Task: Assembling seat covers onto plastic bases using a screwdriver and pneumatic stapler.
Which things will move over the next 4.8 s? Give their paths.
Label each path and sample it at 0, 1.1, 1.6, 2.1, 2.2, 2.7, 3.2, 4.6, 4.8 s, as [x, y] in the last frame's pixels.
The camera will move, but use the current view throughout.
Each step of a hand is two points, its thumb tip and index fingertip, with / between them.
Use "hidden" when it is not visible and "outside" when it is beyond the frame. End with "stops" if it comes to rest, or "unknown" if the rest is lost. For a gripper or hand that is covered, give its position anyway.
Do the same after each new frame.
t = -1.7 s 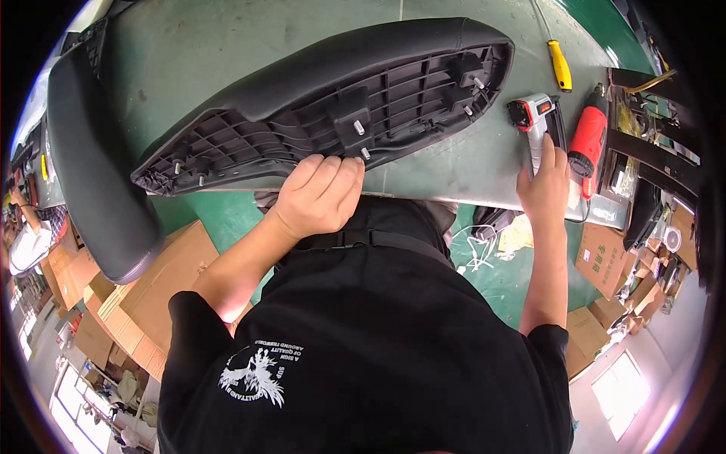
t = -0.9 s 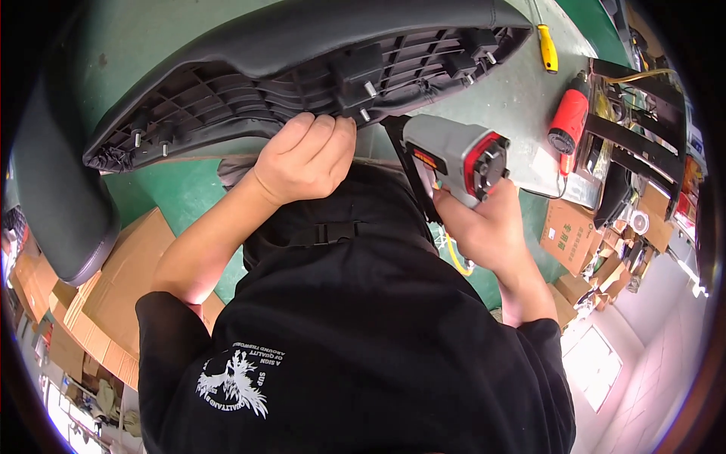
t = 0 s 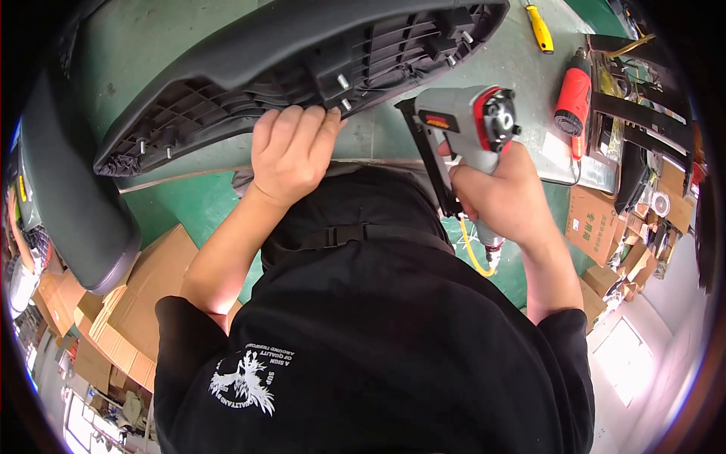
black padded seat with ribbed plastic base: [301, 70] [262, 82] [257, 85] [264, 62] [267, 54] [277, 55] [296, 40] [305, 5] [355, 23]
grey and red pneumatic stapler: [459, 127] [419, 136] [397, 120] [473, 122] [501, 132] [507, 136] [507, 140] [592, 137] [609, 142]
left hand: [333, 124]/[334, 113] [314, 118]/[323, 98] [319, 121]/[326, 95] [304, 114]/[311, 93] [297, 117]/[295, 95] [298, 138]/[286, 125] [306, 137]/[292, 119] [333, 86]/[339, 61] [404, 41]/[395, 22]
right hand: [456, 174]/[442, 158] [417, 174]/[403, 155] [395, 161]/[385, 149] [461, 163]/[460, 158] [487, 163]/[492, 164] [494, 161]/[495, 170] [499, 160]/[501, 156] [569, 150]/[568, 154] [585, 152]/[585, 142]

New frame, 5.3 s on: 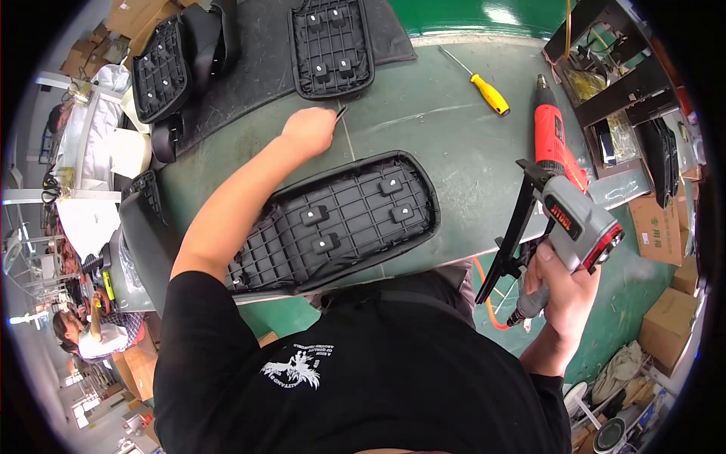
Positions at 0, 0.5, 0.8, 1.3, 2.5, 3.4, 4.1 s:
black padded seat with ribbed plastic base: [329, 225] [329, 225] [329, 225] [329, 225] [329, 225] [329, 225] [303, 226]
grey and red pneumatic stapler: [573, 224] [610, 267] [606, 310] [595, 313] [601, 288] [538, 242] [482, 173]
dark strip of staples: [339, 113] [462, 166] [532, 260] hidden hidden hidden hidden
left hand: [321, 130]/[320, 125] [448, 198]/[457, 162] [510, 261]/[526, 242] [501, 248]/[516, 232] [539, 254]/[541, 230] [302, 169]/[300, 154] [309, 187]/[296, 178]
right hand: [542, 248]/[544, 237] [567, 294]/[567, 207] [546, 299]/[546, 267] [529, 313]/[562, 261] [557, 281]/[551, 283] [512, 256]/[508, 254] [491, 196]/[502, 170]

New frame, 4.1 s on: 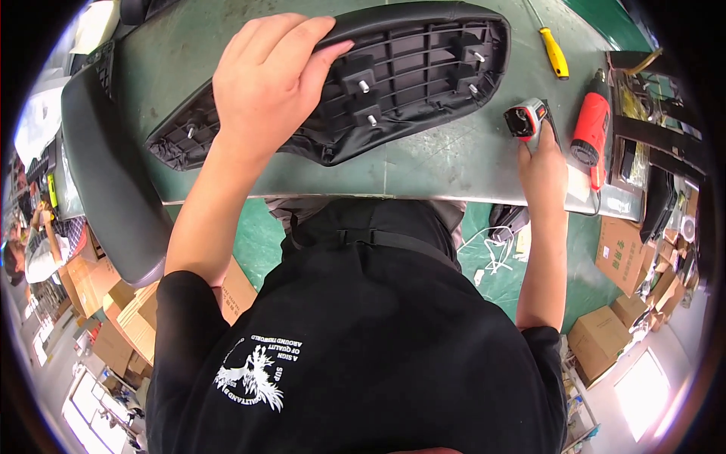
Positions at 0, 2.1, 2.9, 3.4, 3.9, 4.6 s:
black padded seat with ribbed plastic base: [346, 85] [322, 66] [291, 72] [319, 90] [331, 107] [326, 130]
left hand: [335, 47]/[324, 28] [347, 142]/[335, 116] [373, 140]/[362, 124] [367, 161]/[354, 155] [368, 166]/[360, 163] [358, 199]/[375, 179]
right hand: [522, 145]/[541, 126] [383, 114]/[376, 98] [395, 113]/[399, 109] [393, 143]/[392, 138] [394, 169]/[389, 155] [385, 163]/[390, 154]

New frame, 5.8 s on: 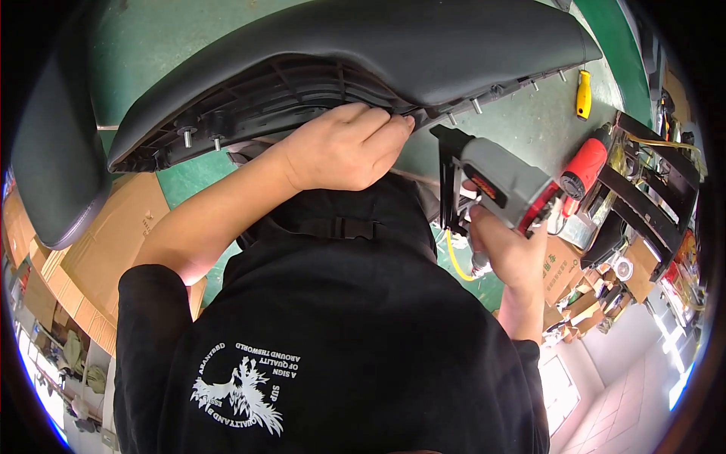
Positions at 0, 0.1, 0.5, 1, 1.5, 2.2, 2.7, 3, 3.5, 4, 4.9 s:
black padded seat with ribbed plastic base: [352, 68] [348, 64] [351, 67] [373, 71] [352, 75] [346, 72] [337, 77] [328, 71] [423, 41] [467, 4] outside
grey and red pneumatic stapler: [503, 184] [496, 181] [488, 182] [515, 208] [462, 174] [484, 210] [443, 186] [449, 183] [530, 148] [557, 166] [557, 166]
left hand: [389, 136]/[393, 127] [392, 136]/[396, 128] [389, 146]/[395, 133] [384, 142]/[405, 120] [378, 145]/[386, 125] [353, 139]/[365, 129] [352, 146]/[363, 134] [350, 147]/[364, 134] [350, 140]/[375, 119] [385, 81]/[381, 63] outside
right hand: [479, 210]/[475, 181] [472, 206]/[466, 177] [462, 198]/[453, 180] [487, 234]/[489, 192] [441, 203]/[443, 196] [457, 234]/[455, 204] [421, 214]/[418, 198] [429, 217]/[426, 205] [511, 163]/[534, 160] [488, 163]/[492, 157] [437, 131]/[513, 51]

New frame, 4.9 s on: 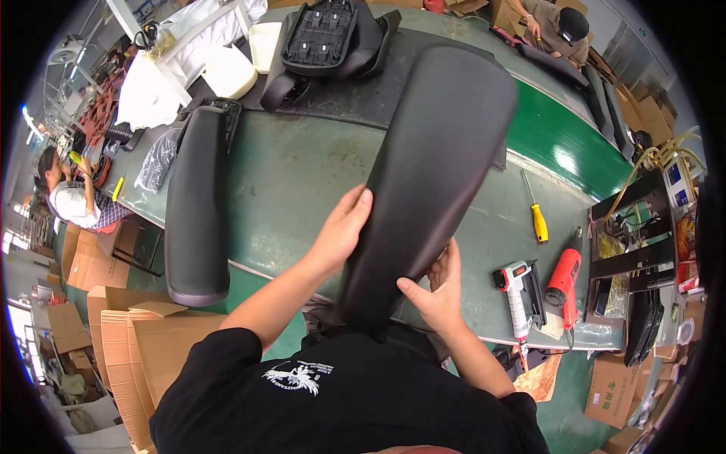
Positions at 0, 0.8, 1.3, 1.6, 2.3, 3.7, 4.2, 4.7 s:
black padded seat with ribbed plastic base: [425, 182] [447, 119] [472, 80] [470, 85] [473, 41] stops
black padded seat with ribbed plastic base: [198, 204] [198, 204] [198, 204] [198, 204] [198, 204] [203, 207] [218, 209] [265, 215]
black padded seat with ribbed plastic base: [451, 113] [451, 113] [451, 113] [451, 113] [451, 135] [479, 84] stops
left hand: [366, 192]/[372, 185] [443, 132]/[407, 97] [474, 85]/[441, 68] [464, 95]/[440, 76] [439, 108]/[422, 114] [165, 212]/[177, 218] [189, 194]/[215, 199] [224, 242]/[254, 226]
right hand: [396, 280]/[437, 229] [443, 204]/[465, 179] [470, 116]/[481, 116] [458, 118]/[472, 124] [430, 172]/[481, 151] [294, 226]/[291, 214] [225, 226]/[238, 208] [297, 280]/[308, 199]

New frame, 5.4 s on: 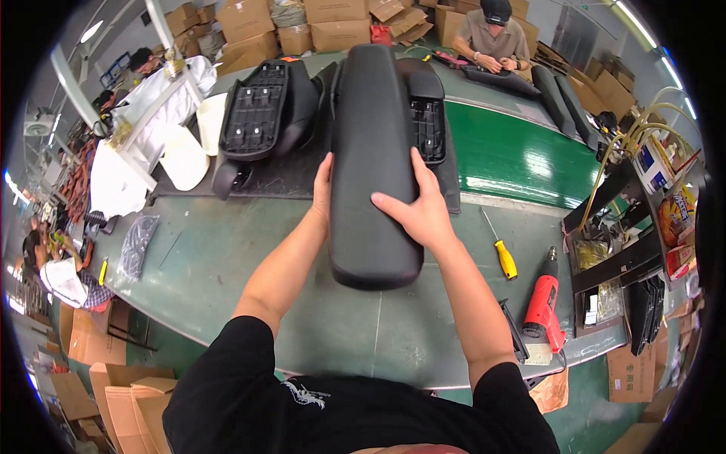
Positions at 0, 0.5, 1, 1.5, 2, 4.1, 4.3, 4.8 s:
black padded seat with ribbed plastic base: [373, 168] [366, 133] [355, 133] [357, 132] [357, 132] hidden hidden hidden
black padded seat with ribbed plastic base: [256, 110] [256, 110] [256, 110] [253, 110] [245, 123] [328, 298] [342, 291] [319, 290]
left hand: [330, 153]/[368, 153] [339, 123]/[360, 124] [334, 139]/[335, 147] [271, 156]/[265, 141] [245, 113]/[233, 104] [234, 273]/[256, 235] [242, 255]/[284, 211] [244, 260]/[284, 231]
right hand: [375, 200]/[418, 152] [374, 137]/[397, 123] [389, 249]/[404, 222] [426, 297]/[434, 279] [422, 297]/[426, 284] [431, 334]/[449, 273] [436, 345]/[460, 275] [400, 380]/[453, 277]

